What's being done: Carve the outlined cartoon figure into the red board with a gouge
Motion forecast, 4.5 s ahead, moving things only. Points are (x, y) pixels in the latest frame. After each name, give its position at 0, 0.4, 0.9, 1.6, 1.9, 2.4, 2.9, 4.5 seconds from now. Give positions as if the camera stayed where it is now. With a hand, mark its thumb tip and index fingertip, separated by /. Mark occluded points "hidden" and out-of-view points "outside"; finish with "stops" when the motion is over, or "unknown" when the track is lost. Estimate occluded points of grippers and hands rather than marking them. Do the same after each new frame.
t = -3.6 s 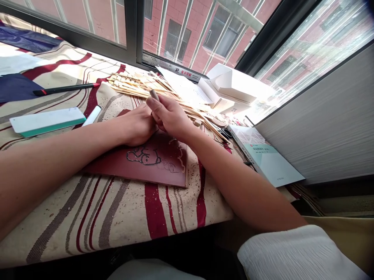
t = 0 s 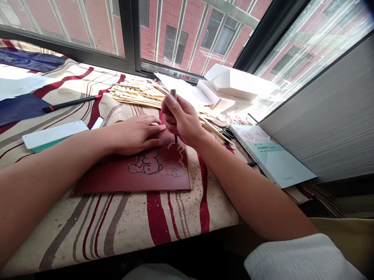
wooden-handled carving gouge: (175, 116) (166, 118) (176, 117) (188, 111) (185, 113) (180, 114) (171, 113) (168, 113)
left hand: (163, 142)/(161, 139) (166, 151)/(171, 138) (168, 151)/(168, 129) (168, 148)/(163, 128) (167, 143)/(156, 127) (162, 133)/(155, 132) unknown
right hand: (163, 89)/(165, 110) (150, 97)/(162, 117) (168, 93)/(170, 108) (177, 82)/(182, 101) (170, 90)/(176, 100) (171, 77)/(179, 103) (150, 82)/(170, 104) (150, 78)/(164, 104)

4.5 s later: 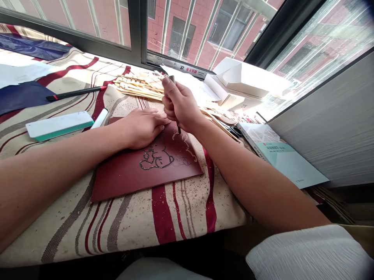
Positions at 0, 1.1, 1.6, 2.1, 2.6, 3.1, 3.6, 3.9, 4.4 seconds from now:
wooden-handled carving gouge: (176, 106) (172, 108) (178, 103) (186, 101) (186, 103) (181, 105) (172, 108) (165, 103) (174, 107)
right hand: (159, 65)/(172, 95) (148, 75)/(169, 104) (163, 65)/(171, 98) (186, 55)/(189, 93) (174, 72)/(175, 85) (160, 64)/(182, 101) (140, 88)/(170, 106) (130, 84)/(155, 104) (151, 83)/(175, 102)

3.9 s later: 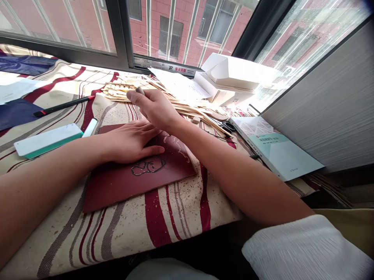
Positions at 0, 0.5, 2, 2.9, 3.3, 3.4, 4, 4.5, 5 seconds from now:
wooden-handled carving gouge: (150, 108) (160, 111) (158, 111) (166, 109) (167, 107) (166, 105) (171, 110) (163, 110) (173, 110)
red board with cartoon outline: (139, 163) (139, 163) (139, 163) (139, 163) (139, 163) (139, 163) (140, 158) (136, 155) (139, 155)
left hand: (165, 149)/(164, 134) (167, 150)/(163, 134) (165, 149)/(163, 131) (174, 113)/(173, 112) (172, 113)/(172, 103) (171, 113)/(171, 101) (179, 117)/(179, 106) (175, 109)/(176, 88) (192, 85)/(181, 97)
right hand: (112, 94)/(140, 111) (132, 91)/(159, 107) (122, 82)/(149, 103) (177, 111)/(172, 110) (167, 123)/(161, 123) (167, 122)/(162, 122) (185, 157)/(165, 127) (175, 164)/(163, 130) (176, 164)/(165, 133)

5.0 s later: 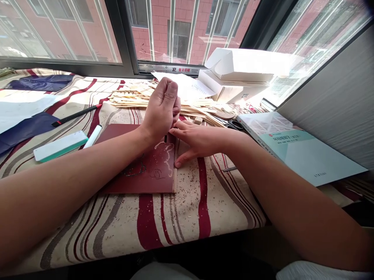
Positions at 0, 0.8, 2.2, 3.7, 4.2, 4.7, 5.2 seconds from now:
wooden-handled carving gouge: (168, 113) (172, 110) hidden (173, 102) (163, 112) (172, 118) (173, 119)
left hand: (185, 85)/(174, 98) (187, 87)/(181, 101) unknown

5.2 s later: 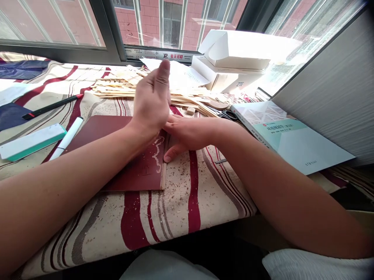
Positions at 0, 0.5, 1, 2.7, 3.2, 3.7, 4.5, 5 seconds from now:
wooden-handled carving gouge: (159, 108) (161, 108) (151, 108) (156, 110) (157, 107) (156, 108) (165, 114) (162, 113)
left hand: (162, 40)/(159, 93) (172, 49)/(167, 96) (150, 39)/(149, 90) (155, 41)/(156, 95) (162, 52)/(159, 95) (167, 62)/(162, 99) (190, 75)/(175, 105) (179, 71)/(169, 100)
right hand: (163, 162)/(152, 129) (164, 162)/(153, 137) (164, 160)/(153, 125) (164, 162)/(151, 127) (163, 164)/(155, 134) (164, 164)/(152, 136) (163, 164)/(152, 136) (144, 208)/(156, 213)

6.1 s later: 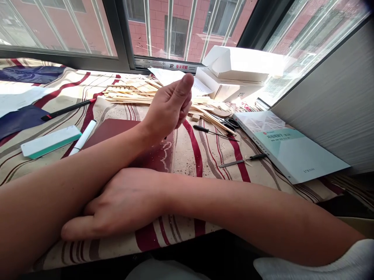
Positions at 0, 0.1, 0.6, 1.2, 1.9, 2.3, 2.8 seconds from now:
wooden-handled carving gouge: (174, 114) (174, 116) hidden hidden (164, 115) (169, 116) (163, 113)
left hand: (194, 77)/(181, 107) (196, 77)/(182, 108) (196, 86)/(186, 113) (200, 87)/(188, 113) (177, 70)/(170, 102) (182, 75)/(177, 105) (164, 70)/(164, 101)
right hand: (27, 259)/(90, 232) (30, 253)/(91, 232) (21, 261)/(90, 229) (23, 268)/(81, 230) (37, 262)/(76, 232) (23, 276)/(90, 233) (33, 259)/(82, 231)

